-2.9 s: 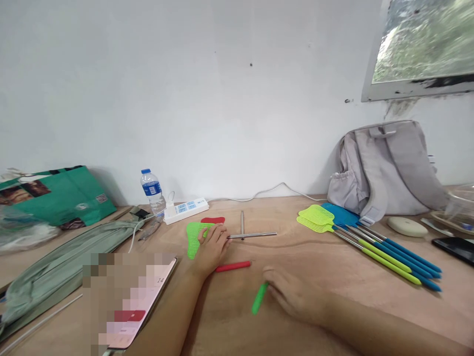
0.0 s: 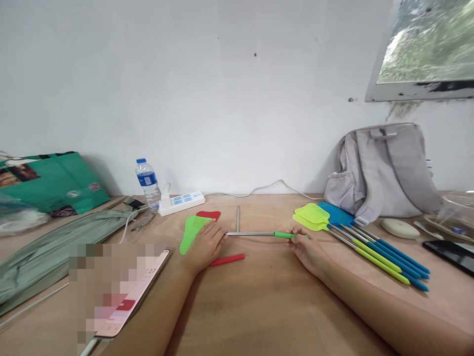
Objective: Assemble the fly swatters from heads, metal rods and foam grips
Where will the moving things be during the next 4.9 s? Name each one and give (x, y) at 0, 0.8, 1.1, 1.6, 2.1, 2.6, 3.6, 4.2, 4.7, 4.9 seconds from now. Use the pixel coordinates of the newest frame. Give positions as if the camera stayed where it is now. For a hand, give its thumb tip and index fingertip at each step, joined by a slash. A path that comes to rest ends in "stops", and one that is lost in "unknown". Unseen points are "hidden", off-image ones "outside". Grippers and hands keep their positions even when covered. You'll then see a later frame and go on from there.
green fly swatter head: (193, 230) (192, 229) (194, 228) (195, 227) (214, 231) (216, 216) (209, 216) (194, 247) (181, 244) (184, 242)
telescopic metal rod: (250, 234) (252, 234) (252, 236) (251, 234) (271, 227) (280, 220) (279, 228) (272, 222) (279, 218) (281, 217)
green foam grip: (289, 235) (289, 236) (288, 239) (285, 236) (306, 224) (314, 222) (359, 233) (373, 215) (400, 204) (401, 204)
left hand: (225, 236)/(228, 235) (226, 236)/(228, 235) (228, 237)/(230, 236) (233, 234)/(235, 232) (255, 232)/(254, 241) (269, 223)/(263, 231) (256, 227)/(251, 240) (234, 223)/(227, 235) (223, 221)/(206, 235) (225, 223)/(210, 236)
right hand: (291, 239)/(296, 235) (292, 239)/(296, 235) (289, 239)/(294, 236) (282, 239)/(282, 236) (299, 227)/(301, 226) (306, 224)/(314, 226) (311, 229)/(312, 236) (324, 214)/(325, 222) (346, 206)/(352, 214) (346, 206)/(353, 214)

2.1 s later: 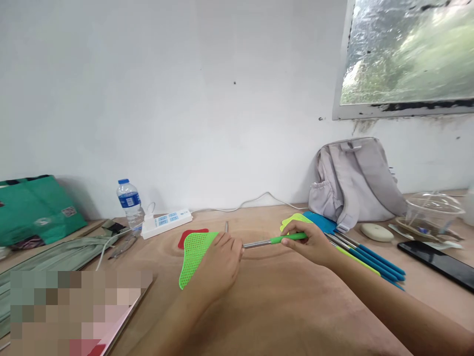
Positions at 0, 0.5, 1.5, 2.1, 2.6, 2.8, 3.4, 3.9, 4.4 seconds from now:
green fly swatter head: (197, 253) (199, 237) (191, 237) (174, 273) (160, 271) (164, 268) (139, 267) (134, 247) (110, 234)
telescopic metal rod: (256, 243) (263, 235) (263, 243) (256, 238) (262, 233) (265, 232) (264, 231) (250, 228) (236, 228)
green foam grip: (289, 237) (295, 235) (337, 243) (346, 224) (368, 212) (370, 212) (390, 212) (365, 215) (350, 225)
left hand: (240, 250)/(240, 260) (251, 240)/(246, 248) (239, 245)/(235, 259) (217, 243)/(210, 257) (205, 242)/(188, 258) (208, 243)/(193, 259) (186, 242)/(171, 260) (219, 230)/(220, 235) (216, 231)/(211, 235)
right hand: (282, 241)/(284, 240) (288, 237)/(296, 238) (295, 242)/(296, 249) (305, 226)/(307, 233) (324, 217)/(331, 224) (325, 216)/(332, 223) (346, 216)/(354, 222) (327, 217)/(330, 222) (310, 225)/(316, 230)

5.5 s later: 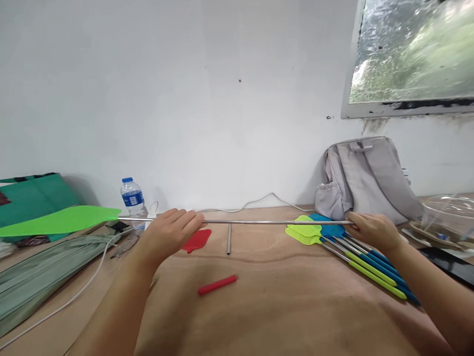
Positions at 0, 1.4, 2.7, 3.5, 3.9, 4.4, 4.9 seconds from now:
green fly swatter head: (67, 221) (128, 219) (96, 239) (182, 223) (210, 232) (225, 238) (227, 239)
telescopic metal rod: (241, 222) (280, 218) (258, 225) (289, 215) (296, 220) (301, 221) (305, 221)
green foam grip: hidden (402, 220) (380, 216) (365, 211) (352, 213) (353, 213) (358, 212)
left hand: (200, 221)/(197, 223) (128, 201)/(125, 203) (115, 225)/(114, 201) (197, 211)/(196, 192) (228, 219)/(223, 199) (239, 223)/(233, 205) (241, 224)/(234, 206)
right hand: (344, 222)/(355, 229) (379, 218)/(400, 224) (362, 213)/(381, 223) (344, 211)/(364, 221) (333, 215)/(353, 223) (334, 214)/(355, 223) (336, 213)/(358, 223)

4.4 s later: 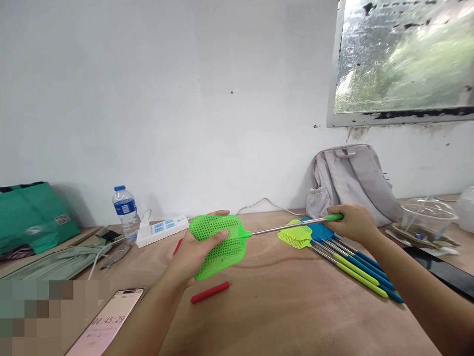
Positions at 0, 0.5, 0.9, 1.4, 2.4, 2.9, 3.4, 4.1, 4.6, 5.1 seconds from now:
green fly swatter head: (219, 244) (221, 245) (226, 245) (230, 246) (306, 229) stops
telescopic metal rod: (289, 226) (292, 226) (289, 228) (283, 232) (337, 245) (332, 246) stops
green foam grip: (335, 218) (339, 216) (331, 218) (313, 225) (366, 260) (368, 269) stops
telescopic metal rod: (222, 245) (222, 245) (222, 245) (222, 245) (222, 245) (222, 245) (243, 244) (274, 241) (283, 250) (285, 259)
red foam grip: (210, 293) (210, 293) (210, 293) (210, 293) (210, 293) (202, 305) (233, 272) (251, 275) (249, 269) (256, 281)
left hand: (229, 229)/(225, 212) (231, 230)/(226, 213) (236, 229)/(230, 214) (242, 231)/(235, 214) (206, 252)/(207, 253) (219, 308)/(213, 297) (238, 264)/(242, 268) (257, 276)/(257, 270) (255, 272)/(262, 264) (261, 282)/(268, 268)
right hand: (321, 218)/(340, 226) (322, 217)/(342, 226) (321, 221)/(337, 228) (304, 229)/(313, 234) (354, 253)/(346, 251) (233, 273)/(225, 269) unknown

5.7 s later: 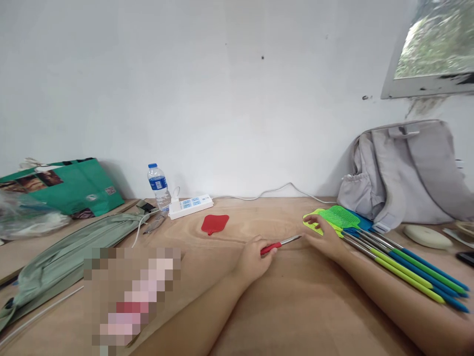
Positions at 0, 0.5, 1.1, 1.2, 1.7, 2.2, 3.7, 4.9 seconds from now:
red fly swatter head: (215, 223) (215, 223) (215, 223) (215, 223) (217, 223) (253, 231) (257, 231) (256, 234)
telescopic metal rod: (290, 240) (298, 257) (295, 260) (295, 261) (291, 255) (288, 250) (284, 247) (280, 245)
red foam grip: (270, 248) (286, 262) (291, 266) (285, 262) (281, 271) (287, 279) hidden hidden
left hand: (276, 249)/(280, 246) (290, 266)/(293, 263) (292, 268)/(293, 269) (289, 264)/(290, 262) (221, 230)/(215, 222) (251, 245)/(258, 234) (262, 249)/(273, 245) (265, 252)/(277, 245)
right hand: (304, 233)/(305, 226) (295, 260)/(298, 264) unknown

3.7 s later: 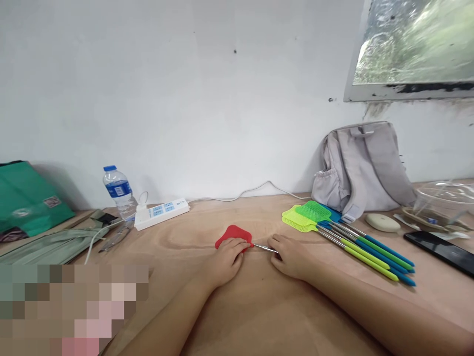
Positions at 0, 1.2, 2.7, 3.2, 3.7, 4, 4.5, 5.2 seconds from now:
red fly swatter head: (234, 237) (233, 240) (233, 239) (227, 243) (229, 242) (228, 249) (219, 249) (204, 247)
red foam grip: hidden hidden hidden hidden hidden (310, 261) (306, 260) (308, 249)
left hand: (242, 254)/(254, 247) (245, 256)/(258, 247) (232, 239)/(216, 224) (234, 246)/(233, 241) (237, 247)/(233, 241) (237, 251)/(234, 244) (253, 256)/(259, 255) (240, 254)/(239, 260)
right hand: (275, 256)/(269, 254) (273, 259)/(264, 254) (273, 255)/(266, 255) (270, 252)/(265, 247) (266, 257)/(264, 257) (266, 257)/(262, 255) (263, 257)/(258, 251) (273, 254)/(274, 256)

